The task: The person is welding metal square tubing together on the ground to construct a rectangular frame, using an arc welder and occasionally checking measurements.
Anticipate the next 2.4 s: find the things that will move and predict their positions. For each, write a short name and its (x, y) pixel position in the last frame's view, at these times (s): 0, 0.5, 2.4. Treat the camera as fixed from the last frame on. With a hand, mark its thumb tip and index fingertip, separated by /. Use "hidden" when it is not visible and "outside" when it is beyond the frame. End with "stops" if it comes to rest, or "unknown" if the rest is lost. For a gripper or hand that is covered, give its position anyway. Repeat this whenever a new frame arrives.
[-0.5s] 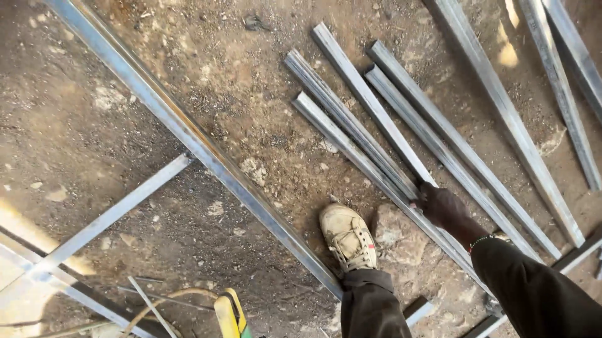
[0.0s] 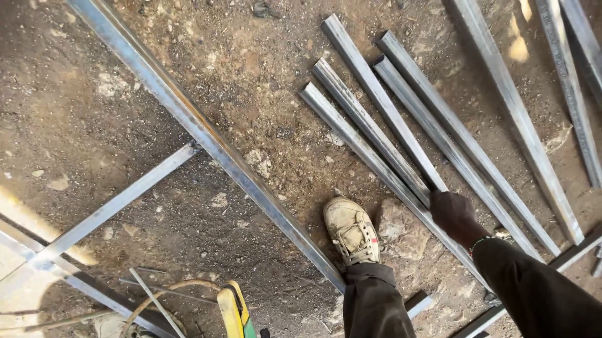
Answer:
short square steel tube: (389, 109) (402, 136) (333, 117)
right hand: (429, 210)/(435, 205) (407, 158)/(419, 141) (429, 213)/(438, 193)

